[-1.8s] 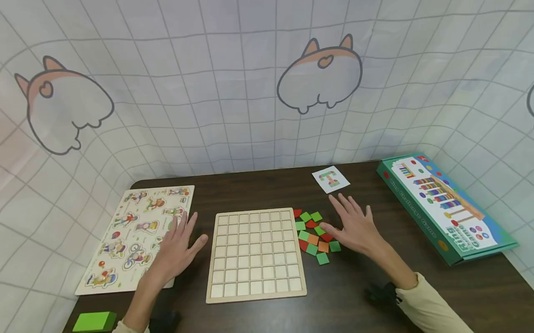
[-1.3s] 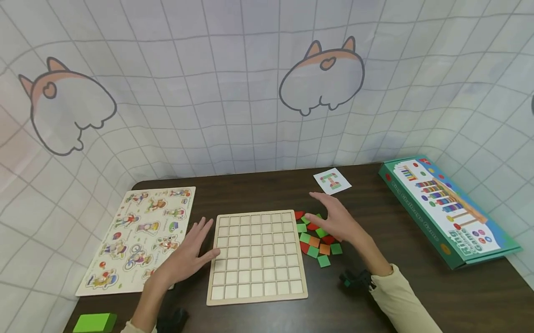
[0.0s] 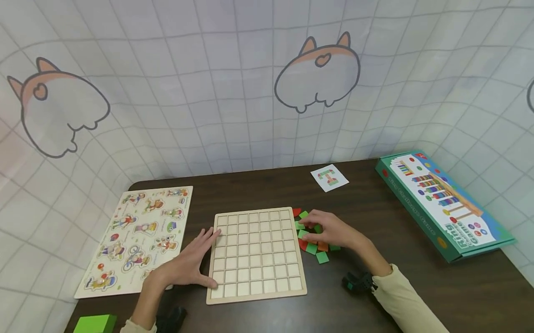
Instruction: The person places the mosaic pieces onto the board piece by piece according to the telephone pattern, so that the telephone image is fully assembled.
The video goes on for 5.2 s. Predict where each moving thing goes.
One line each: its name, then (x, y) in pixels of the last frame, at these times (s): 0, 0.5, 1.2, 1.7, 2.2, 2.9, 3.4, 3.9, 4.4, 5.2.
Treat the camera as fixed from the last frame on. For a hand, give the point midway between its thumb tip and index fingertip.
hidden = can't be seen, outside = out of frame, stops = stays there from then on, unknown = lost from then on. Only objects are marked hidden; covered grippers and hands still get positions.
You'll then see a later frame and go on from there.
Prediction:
light green square tile: (299, 225) (299, 225) (298, 225) (303, 226) (286, 226) (274, 235) stops
light green square tile: (302, 234) (302, 234) (302, 234) (302, 234) (302, 234) (302, 234) (302, 234) (302, 234) (305, 233) (290, 225)
right hand: (299, 230) (303, 227) (301, 228) (305, 226) (285, 225) (275, 234) (292, 225) (305, 235) (305, 235) (287, 224)

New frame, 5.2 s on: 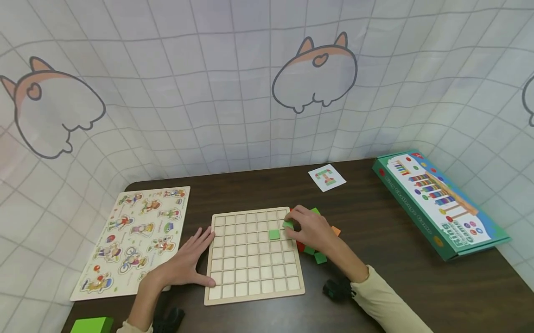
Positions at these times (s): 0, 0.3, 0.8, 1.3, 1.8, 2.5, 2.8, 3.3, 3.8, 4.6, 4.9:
light green square tile: (288, 225) (261, 228) (227, 240) stops
right hand: (285, 224) (258, 229) (229, 239) (229, 240) (262, 228) (297, 215) (297, 215) (291, 214) (293, 217) (296, 218) (291, 215)

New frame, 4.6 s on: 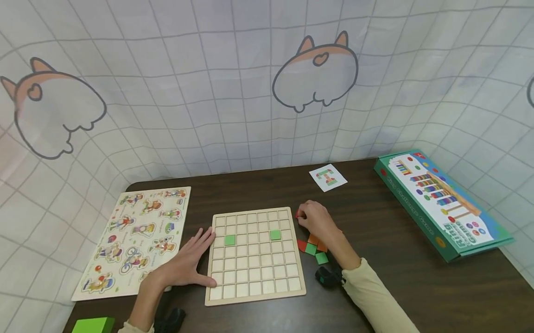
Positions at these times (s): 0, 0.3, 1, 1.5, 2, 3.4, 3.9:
red quarter-circle tile: (299, 214) (298, 211) (262, 224) (263, 224) (280, 218) (273, 226) (274, 225)
right hand: (297, 218) (292, 215) (268, 217) (261, 225) (272, 221) (271, 222) (308, 227)

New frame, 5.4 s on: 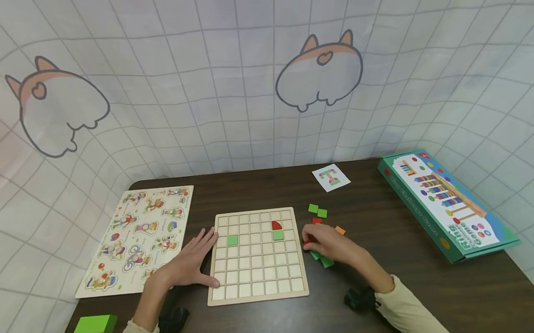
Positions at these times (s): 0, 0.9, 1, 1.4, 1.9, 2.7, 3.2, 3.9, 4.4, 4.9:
red quarter-circle tile: (307, 241) (234, 228) stops
green square tile: (339, 245) (339, 245) (339, 245) (339, 245) (339, 245) (339, 245) (339, 245) (341, 246) (340, 243) (275, 220)
right hand: (302, 243) (236, 227) (233, 228) (233, 228) (234, 225) (317, 235) (327, 240) (342, 250) (338, 245) (275, 221)

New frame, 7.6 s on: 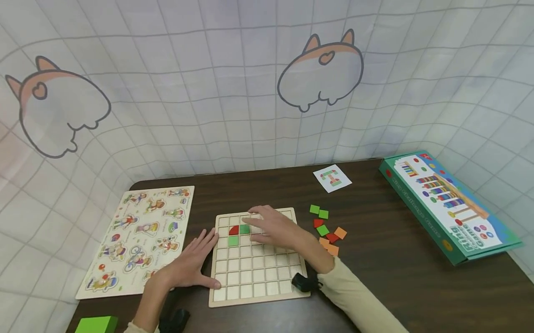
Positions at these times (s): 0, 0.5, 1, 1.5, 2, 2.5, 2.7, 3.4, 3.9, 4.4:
green square tile: (328, 262) (328, 262) (328, 262) (329, 262) (327, 264) (277, 238) (259, 227) stops
right hand: (250, 230) (320, 256) (323, 261) (326, 265) (323, 265) (278, 238) (260, 229) (253, 228) (255, 227) (310, 239)

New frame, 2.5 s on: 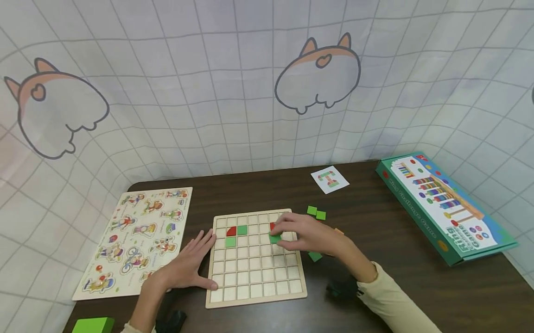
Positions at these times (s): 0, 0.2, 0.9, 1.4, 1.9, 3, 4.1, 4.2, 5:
green square tile: (275, 239) (256, 228) stops
green square tile: (315, 256) (315, 256) (315, 256) (315, 256) (315, 256) (315, 255) (282, 230) (271, 231) (262, 227)
right hand: (275, 239) (258, 229) (251, 229) (253, 228) (307, 240) (315, 252) (283, 232) (271, 229) (263, 230)

